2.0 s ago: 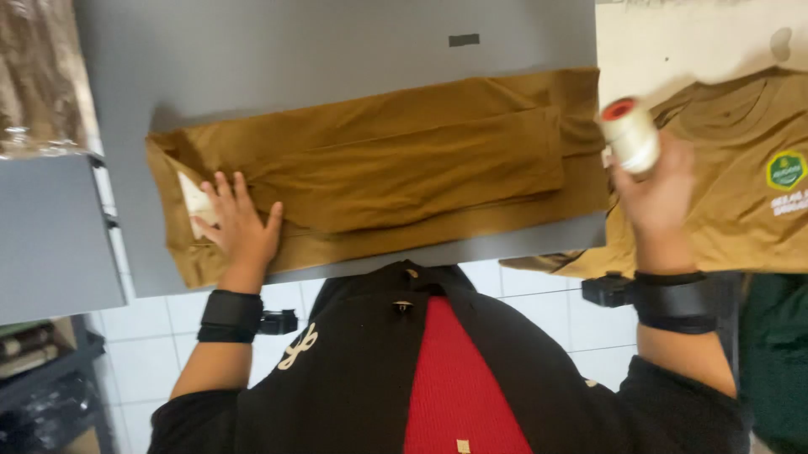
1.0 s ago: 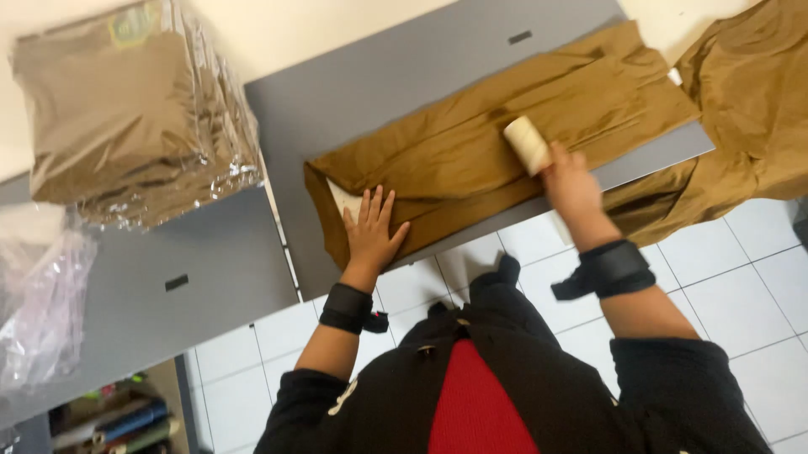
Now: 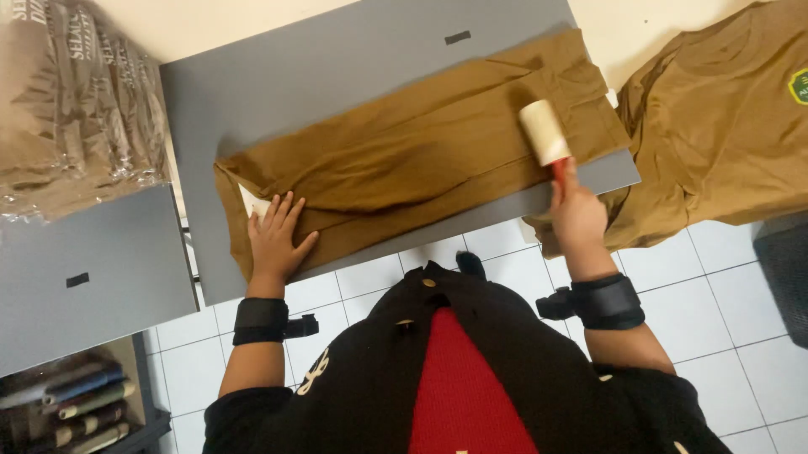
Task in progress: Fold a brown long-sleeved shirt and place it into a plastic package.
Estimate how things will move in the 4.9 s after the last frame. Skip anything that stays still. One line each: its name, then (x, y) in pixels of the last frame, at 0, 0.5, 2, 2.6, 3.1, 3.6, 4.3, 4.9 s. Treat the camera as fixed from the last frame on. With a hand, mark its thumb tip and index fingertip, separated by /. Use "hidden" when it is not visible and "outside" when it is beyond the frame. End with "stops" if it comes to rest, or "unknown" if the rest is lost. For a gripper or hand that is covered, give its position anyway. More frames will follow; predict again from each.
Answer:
lint roller with red handle: (552, 149) (561, 149) (510, 119) (557, 83) outside outside (530, 111) (503, 173)
left hand: (317, 234)/(301, 199) (319, 234)/(303, 199) (315, 232)/(299, 198) (322, 231)/(306, 197) (329, 225)/(315, 189) (334, 228)/(321, 191) (329, 228)/(314, 193) (327, 236)/(311, 202)
right hand: (550, 188)/(566, 160) (562, 183)/(581, 191) (522, 146)/(545, 151) (571, 105)/(593, 108) (601, 49)/(629, 40) (584, 34)/(597, 18) (557, 141)/(553, 122) (522, 206)/(522, 196)

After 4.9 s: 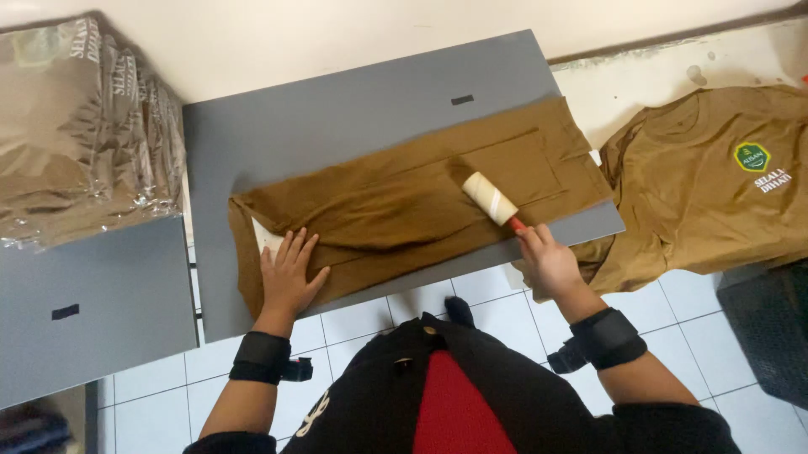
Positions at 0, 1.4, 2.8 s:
lint roller with red handle: (502, 212) (645, 141) (625, 92)
white cardboard folding template: (265, 236) (265, 236) (262, 253)
left hand: (328, 270)/(314, 234) (325, 272)/(311, 235) (257, 255)/(244, 259)
right hand: (520, 244)/(519, 234) (658, 150)/(664, 147) (562, 185)/(561, 158)

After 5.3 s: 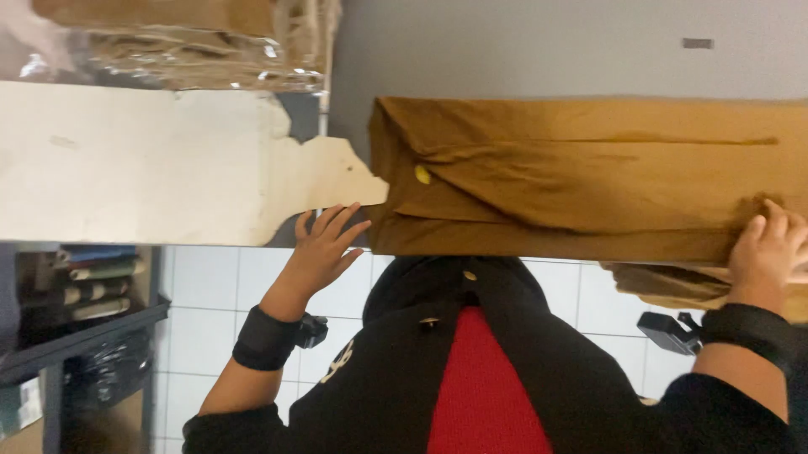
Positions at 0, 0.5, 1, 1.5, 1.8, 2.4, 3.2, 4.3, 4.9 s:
brown long-sleeved shirt: (600, 179) (590, 171) (651, 157) (636, 164) (628, 150) (590, 133) (583, 120) (563, 107) (537, 101)
white cardboard folding template: (164, 164) (391, 189) stops
left hand: (361, 250)/(366, 221) (456, 232)/(429, 197) (484, 180)/(476, 148) (593, 192)/(594, 150) (586, 185)/(579, 143) (557, 183)/(562, 155) (572, 189)/(591, 177) (486, 176)/(503, 146) (555, 227)/(579, 202)

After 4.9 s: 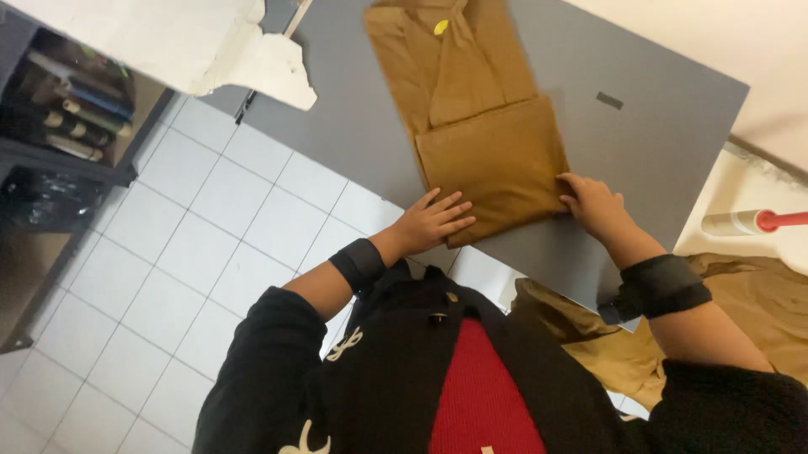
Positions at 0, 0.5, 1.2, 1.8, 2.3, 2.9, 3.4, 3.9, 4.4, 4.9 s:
brown long-sleeved shirt: (473, 113) (465, 145) (473, 150) (465, 134) (464, 155) (510, 159) (506, 166) (507, 178) (515, 194) (510, 210)
left hand: (447, 236)/(472, 220) (409, 256)/(444, 249) (417, 112)/(414, 102) (405, 130)/(419, 96) (363, 146)/(369, 123) (397, 183)/(397, 164) (440, 215)/(426, 205) (431, 186)/(419, 178) (434, 185)/(427, 171) (438, 189)/(432, 190)
right hand: (560, 204)/(558, 181) (561, 253)/(548, 237) (535, 128)/(547, 110) (433, 204)/(436, 154) (434, 200)/(431, 172) (550, 218)/(556, 211) (558, 225)/(562, 228) (533, 257)/(544, 260) (562, 256)/(571, 261) (600, 193)/(613, 193)

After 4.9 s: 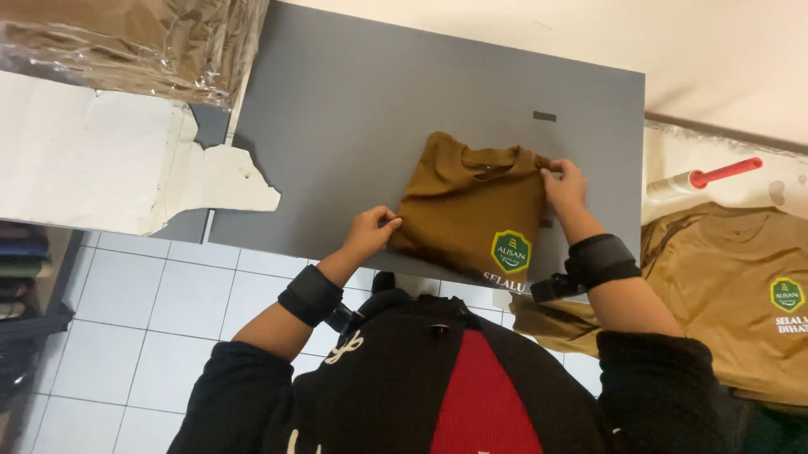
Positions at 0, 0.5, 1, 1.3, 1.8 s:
brown long-sleeved shirt: (472, 212) (474, 210) (475, 207) (477, 214) (477, 181)
left hand: (400, 219)/(394, 222) (402, 226)/(396, 220) (402, 236)/(396, 230) (409, 254)/(391, 252) (437, 261)/(442, 213)
right hand: (543, 169)/(554, 164) (540, 197)/(559, 191) (522, 268)/(537, 243) (524, 278)/(519, 257) (479, 293)/(473, 245)

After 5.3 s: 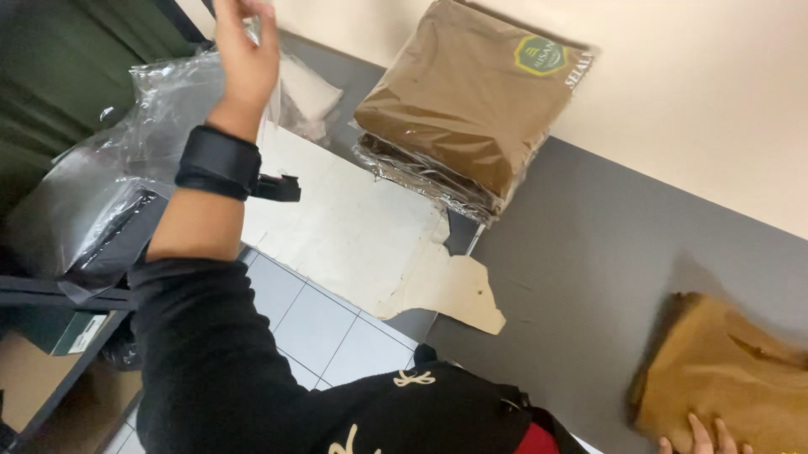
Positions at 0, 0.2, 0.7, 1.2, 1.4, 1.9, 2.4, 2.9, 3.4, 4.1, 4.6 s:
clear plastic bag: (268, 63) (324, 69) (412, 276) (503, 348) (531, 381) (545, 374) (617, 351) (589, 350) (588, 352) (582, 332) (573, 325)
left hand: (269, 12)/outside (361, 131)/(381, 117) (473, 316)/(500, 322) (584, 397)/(595, 411) (606, 393)/(625, 404) (577, 380)/(595, 347) (515, 325)/(526, 298) (506, 286)/(525, 278) (519, 299)/(531, 269) (542, 290)/(570, 264) (467, 340)/(489, 314)
right hand: (669, 433)/(698, 417) (669, 434)/(699, 421) outside/(724, 440) (640, 438)/(669, 417) (625, 441)/(663, 426) (621, 382)/(629, 371) (677, 405)/(698, 391) (638, 427)/(670, 396) (632, 433)/(635, 424) (618, 424)/(627, 412) (644, 392)/(679, 380)

